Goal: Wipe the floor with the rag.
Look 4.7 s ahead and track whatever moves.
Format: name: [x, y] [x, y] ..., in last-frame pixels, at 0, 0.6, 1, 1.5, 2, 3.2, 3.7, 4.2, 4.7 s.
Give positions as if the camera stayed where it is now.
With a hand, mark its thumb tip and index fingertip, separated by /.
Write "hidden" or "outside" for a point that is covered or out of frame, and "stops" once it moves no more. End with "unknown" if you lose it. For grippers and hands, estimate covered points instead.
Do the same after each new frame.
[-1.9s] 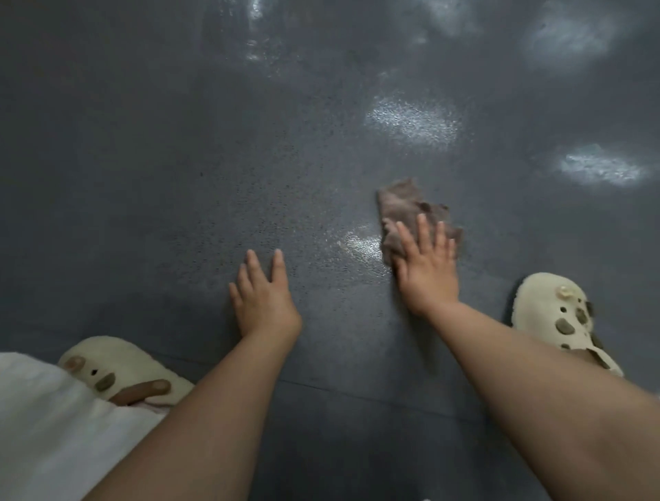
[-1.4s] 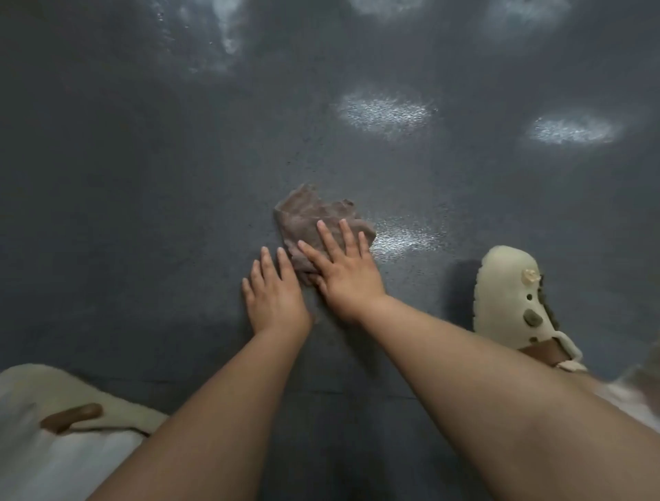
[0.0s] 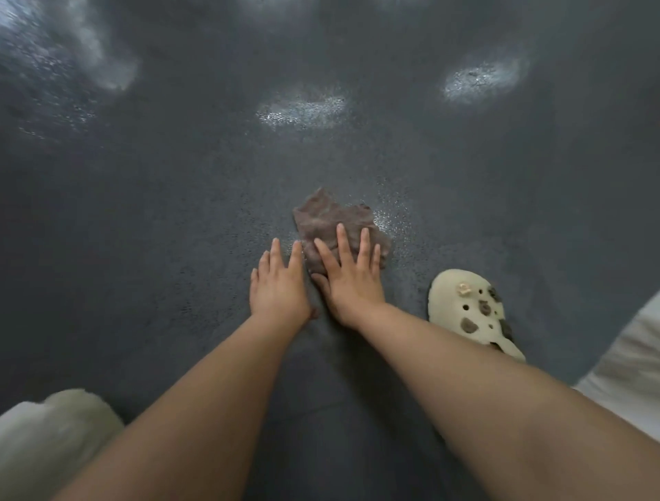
brown cloth rag: [338, 229] [356, 203] [514, 213] [548, 193] [545, 127] [573, 245] [399, 275] [496, 260] [325, 285]
left hand: [316, 303]/[292, 234] [340, 299]/[322, 232] [400, 273]/[398, 204] [428, 262]/[422, 191] [425, 259]/[421, 193] [374, 330]/[359, 252] [351, 361]/[307, 293] [319, 377]/[274, 310] [284, 388]/[232, 330]
right hand: [312, 269]/[317, 234] [338, 237]/[346, 201] [486, 227]/[516, 211] [512, 195]/[541, 184] [508, 123]/[531, 112] [539, 246]/[564, 237] [370, 314]/[375, 281] [450, 269]/[472, 248] [321, 322]/[318, 284]

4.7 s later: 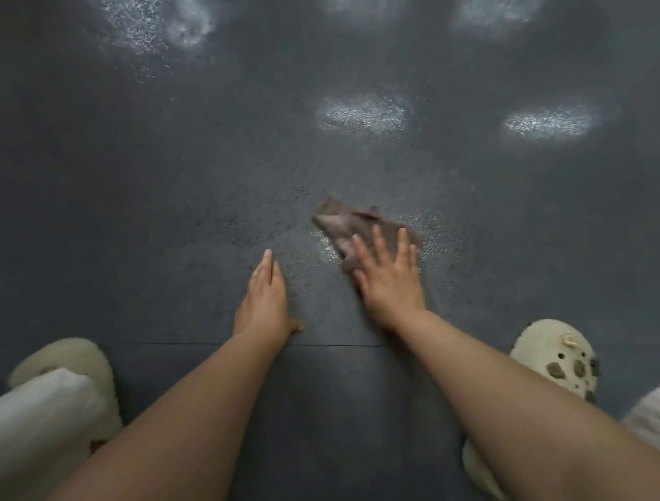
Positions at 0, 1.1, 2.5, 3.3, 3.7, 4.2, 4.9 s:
brown cloth rag: [365, 236] [237, 235] [202, 296] [201, 300] [177, 285] [168, 337] [165, 385]
left hand: [303, 318]/[270, 251] [208, 339]/[155, 285] [258, 346]/[233, 316] [175, 299]/[172, 302] [117, 318]/[117, 311] [238, 330]/[234, 298] [127, 329]/[147, 338]
right hand: [353, 267]/[357, 235] [211, 277]/[214, 243] [244, 317]/[240, 319] [224, 288]/[231, 267] [242, 289]/[251, 281] [228, 332]/[227, 340] [220, 340]/[199, 306]

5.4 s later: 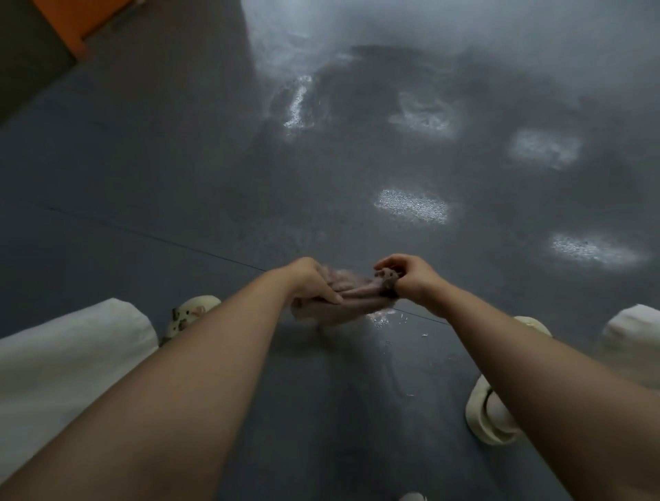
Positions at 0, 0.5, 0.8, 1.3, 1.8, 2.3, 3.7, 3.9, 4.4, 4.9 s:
brown cloth rag: [349, 295] [360, 336] [346, 308] [348, 312] [345, 321] [343, 293] [238, 228] [216, 226] [293, 202] [359, 242]
left hand: [347, 301]/[337, 291] [344, 316]/[353, 320] [325, 261]/[320, 256] [312, 312]/[317, 318] [315, 285]/[316, 269] [333, 267]/[334, 272] [268, 224]/[232, 210] [248, 217]/[221, 208] [309, 209]/[308, 190] [378, 258]/[383, 239]
right hand: [396, 283]/[373, 270] [409, 349]/[405, 347] [389, 271]/[389, 273] [365, 329]/[374, 330] [385, 298]/[392, 288] [353, 279]/[358, 280] [334, 261]/[342, 240] [333, 262]/[342, 246] [336, 266]/[354, 252] [381, 250]/[393, 242]

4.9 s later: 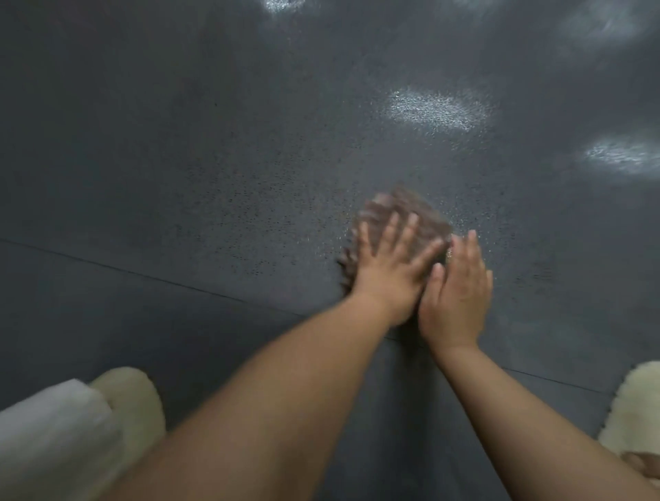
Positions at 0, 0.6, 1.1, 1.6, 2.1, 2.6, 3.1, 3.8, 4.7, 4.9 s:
brown cloth rag: [396, 238] [159, 271] [326, 286] [297, 367] [408, 440] [399, 440] [378, 348] [357, 294] [432, 299] [572, 320]
left hand: [429, 270]/[437, 232] [202, 259]/[166, 239] [355, 315]/[353, 273] [354, 356]/[314, 327] [376, 470]/[378, 387] [378, 465]/[363, 378] [362, 415]/[314, 341] [367, 422]/[308, 342] stops
right hand: [438, 263]/[454, 238] [406, 315]/[414, 283] [435, 334]/[448, 300] [447, 350]/[455, 312] [510, 474]/[505, 404] [465, 477]/[462, 410] [350, 396]/[363, 350] [346, 339]/[339, 305] [410, 331]/[409, 291] [530, 324]/[559, 292]

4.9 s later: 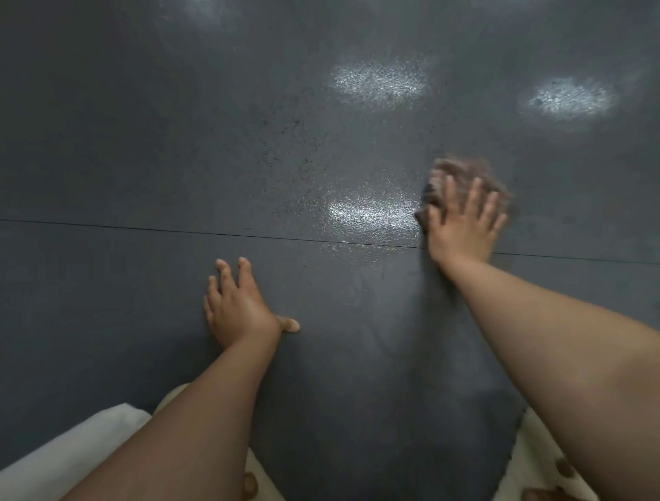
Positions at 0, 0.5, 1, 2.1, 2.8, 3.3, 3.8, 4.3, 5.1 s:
brown cloth rag: [462, 196] [332, 308] [514, 240] [530, 206] [592, 201] [631, 281] outside outside [656, 356]
left hand: [297, 320]/[236, 254] [293, 317]/[237, 255] [323, 292]/[321, 228] [457, 304]/[450, 225] [458, 304]/[453, 225] [487, 292]/[505, 227] [531, 315]/[563, 242] [533, 319]/[562, 245] [454, 380]/[472, 307]
right hand: [431, 208]/[450, 176] [319, 359]/[311, 325] [478, 254]/[499, 223] [501, 229]/[514, 192] [554, 209]/[576, 181] [588, 261]/[625, 260] [633, 178]/outside [648, 215]/outside [617, 328]/[655, 329]

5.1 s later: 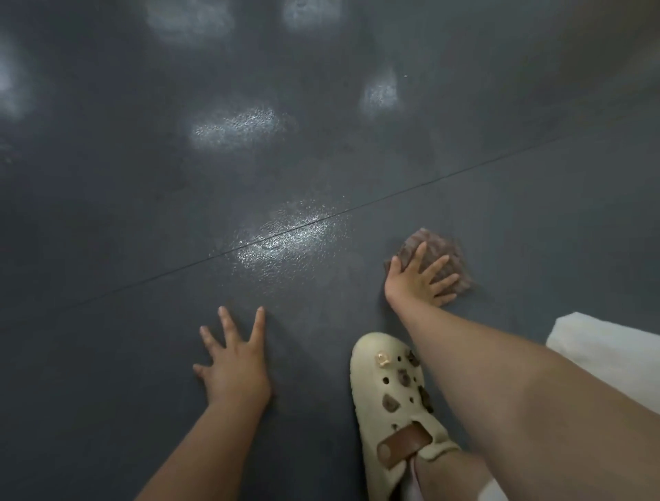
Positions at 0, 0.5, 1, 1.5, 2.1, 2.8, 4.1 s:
brown cloth rag: [429, 264] [263, 294] [364, 226] [193, 325] [205, 313] [15, 426] outside
left hand: [272, 375]/[257, 299] [275, 386]/[208, 333] [218, 419]/[157, 344] [184, 435]/[117, 380] [158, 473]/[57, 435] outside outside
right hand: [394, 257]/[422, 243] [247, 335]/[242, 291] [326, 230]/[351, 206] [171, 377]/[161, 331] [173, 352]/[179, 304] outside outside

